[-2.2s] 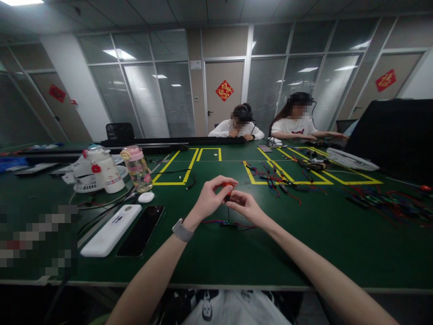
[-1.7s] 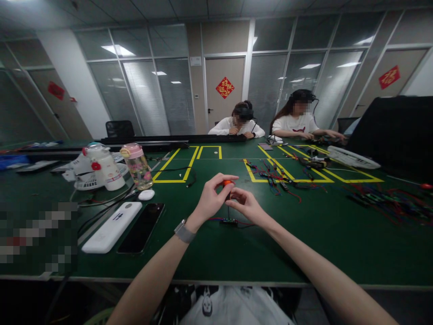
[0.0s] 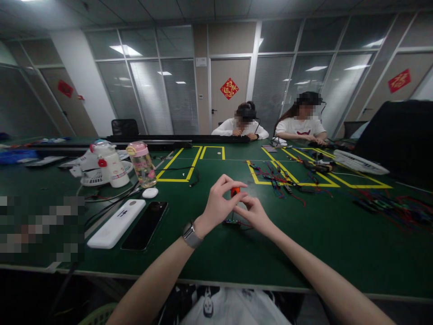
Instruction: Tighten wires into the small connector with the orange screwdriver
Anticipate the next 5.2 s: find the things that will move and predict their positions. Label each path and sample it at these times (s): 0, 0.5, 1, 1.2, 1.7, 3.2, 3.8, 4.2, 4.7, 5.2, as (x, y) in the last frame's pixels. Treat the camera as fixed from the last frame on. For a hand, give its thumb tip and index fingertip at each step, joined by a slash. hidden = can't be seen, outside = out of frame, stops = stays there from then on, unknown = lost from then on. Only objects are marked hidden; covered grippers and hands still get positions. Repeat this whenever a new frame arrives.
left hand: (245, 192)/(247, 186) (244, 190)/(248, 186) (245, 192)/(245, 188) (239, 188)/(248, 180) (235, 185)/(244, 176) (235, 186)/(246, 178) (237, 187)/(246, 179) (239, 188)/(244, 185) stops
right hand: (230, 206)/(229, 207) (229, 206)/(228, 208) (229, 208)/(228, 211) (227, 228)/(226, 214) (232, 227)/(231, 222) (230, 201)/(234, 196) (228, 203)/(230, 199) (228, 202)/(230, 203) (230, 203)/(231, 200) (230, 204)/(229, 199)

